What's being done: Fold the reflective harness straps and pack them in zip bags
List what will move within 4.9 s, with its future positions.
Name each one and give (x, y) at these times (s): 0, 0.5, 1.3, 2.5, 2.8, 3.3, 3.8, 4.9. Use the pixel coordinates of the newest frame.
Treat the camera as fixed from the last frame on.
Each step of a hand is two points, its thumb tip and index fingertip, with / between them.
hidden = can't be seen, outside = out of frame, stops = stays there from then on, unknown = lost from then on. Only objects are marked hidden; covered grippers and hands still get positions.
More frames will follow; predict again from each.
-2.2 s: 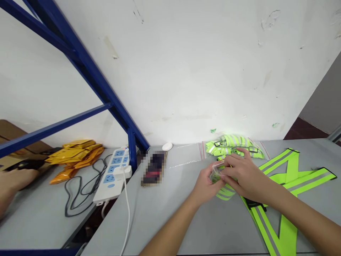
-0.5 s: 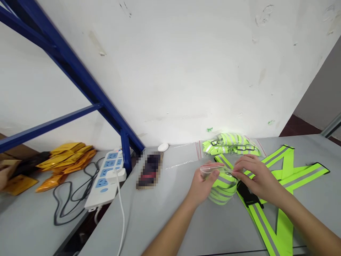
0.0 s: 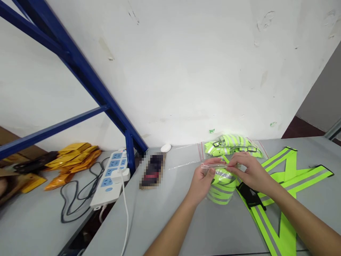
zip bag with folded neon harness: (222, 185) (223, 187) (224, 189) (224, 191) (227, 191) stops
left hand: (216, 167)/(222, 161) (223, 171)/(220, 162) (218, 182)/(217, 168) (207, 168)/(212, 170) (213, 171)/(215, 172) (216, 169)/(217, 170) (222, 171)/(224, 172) (226, 174)/(227, 175)
right hand: (226, 168)/(229, 172) (225, 168)/(228, 174) (219, 170)/(223, 177) (221, 172)/(223, 175) (228, 173)/(229, 178) (233, 167)/(233, 172) (232, 169)/(231, 172) (229, 174)/(228, 175)

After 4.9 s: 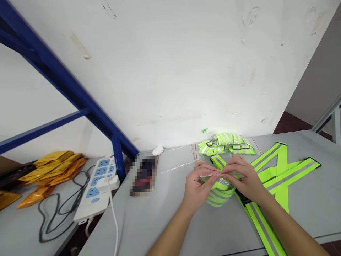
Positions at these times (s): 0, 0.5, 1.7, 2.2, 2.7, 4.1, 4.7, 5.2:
zip bag with folded neon harness: (220, 191) (220, 190) (215, 185) (213, 180) (210, 180) (189, 177) (209, 184) (207, 180)
left hand: (219, 174)/(220, 176) (218, 174)/(217, 176) (199, 159)/(203, 155) (229, 186)/(216, 164) (217, 189)/(208, 167) (184, 172)/(190, 165) (188, 154)/(190, 167) (203, 164)/(204, 161)
right hand: (222, 174)/(221, 175) (222, 175)/(224, 176) (226, 168)/(229, 174) (224, 175)/(222, 170) (213, 187)/(205, 173) (192, 187)/(193, 175) (208, 172)/(204, 169) (210, 168)/(206, 160)

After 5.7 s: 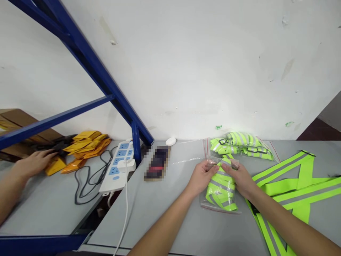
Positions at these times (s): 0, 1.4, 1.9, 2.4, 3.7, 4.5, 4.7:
zip bag with folded neon harness: (221, 185) (221, 168) (214, 182) (215, 185) (215, 178) (223, 180) (221, 166)
left hand: (221, 166)/(220, 167) (214, 160)/(215, 159) (206, 160)/(209, 153) (223, 173)/(218, 158) (226, 180)/(228, 168) (220, 196)/(226, 169) (207, 179)/(216, 157)
right hand: (223, 164)/(219, 160) (224, 163)/(217, 163) (215, 176)/(216, 160) (218, 196)/(219, 176) (233, 194)/(230, 181) (237, 161)/(236, 159) (236, 144)/(233, 143)

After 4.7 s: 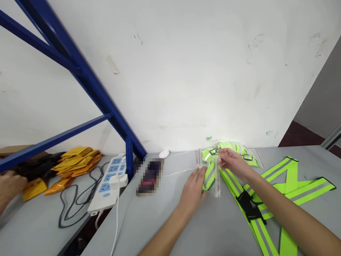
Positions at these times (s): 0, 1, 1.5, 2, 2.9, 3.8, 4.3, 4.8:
zip bag with folded neon harness: (211, 175) (213, 150) stops
zip bag with folded neon harness, buckles showing: (233, 151) (242, 151) (245, 153) stops
loose neon reflective harness with black buckle: (282, 196) (282, 196) (282, 196) (278, 212) (267, 202) (268, 205) (269, 209) (268, 205)
left hand: (199, 189)/(206, 167) (227, 158)/(222, 144) (259, 208)/(261, 189) (256, 234)/(274, 227) (256, 199)/(254, 207) (230, 186)/(233, 184) (213, 173)/(215, 168) (224, 188)/(223, 176)
right hand: (222, 153)/(220, 153) (250, 156)/(242, 147) (255, 177)/(246, 169) (255, 178)/(250, 179) (255, 180)/(247, 179) (244, 203)/(241, 201) (234, 203)/(232, 197) (245, 217)/(238, 208)

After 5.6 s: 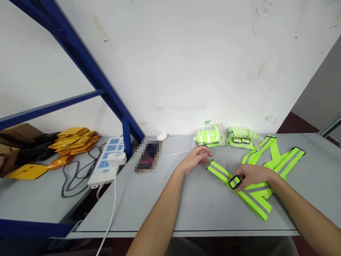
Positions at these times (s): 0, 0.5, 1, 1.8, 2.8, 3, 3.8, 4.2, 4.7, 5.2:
loose neon reflective harness with black buckle: (257, 181) (258, 178) (258, 172) (263, 168) (248, 167) (250, 168) (257, 166) (257, 165) (259, 164) (259, 167)
left hand: (209, 154)/(209, 153) (217, 160)/(214, 154) (232, 168)/(223, 147) (238, 173)/(240, 158) (220, 175)/(227, 168) (223, 176)/(232, 162) (221, 166)/(222, 155) (227, 170)/(228, 165) (224, 164)/(223, 160) (214, 161)/(216, 164)
right hand: (237, 192)/(242, 189) (232, 184)/(239, 182) (227, 182)/(231, 173) (245, 192)/(241, 169) (301, 169)/(284, 162) (295, 173)/(288, 157) (225, 150)/(225, 146) (227, 147)/(225, 144) (229, 145)/(227, 143) (226, 168)/(222, 170)

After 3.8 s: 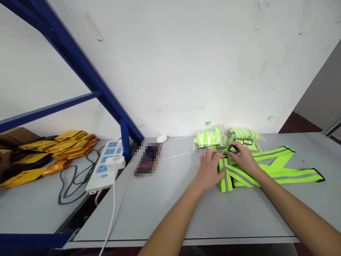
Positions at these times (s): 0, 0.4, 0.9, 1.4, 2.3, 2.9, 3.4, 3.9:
loose neon reflective harness with black buckle: (261, 169) (261, 168) (263, 167) (264, 170) (253, 167) (257, 169) (263, 175) (267, 176)
left hand: (224, 169)/(224, 157) (230, 173)/(231, 167) (227, 167)/(225, 162) (217, 164)/(218, 166) (227, 172)/(228, 165) (242, 190)/(234, 182) (253, 217)/(254, 184) (255, 200)/(254, 191)
right hand: (228, 152)/(228, 148) (230, 149)/(227, 145) (231, 148)/(229, 145) (229, 171)/(225, 173) (232, 198)/(231, 192) (257, 195)/(251, 196) (270, 201)/(262, 196) (269, 206)/(263, 196)

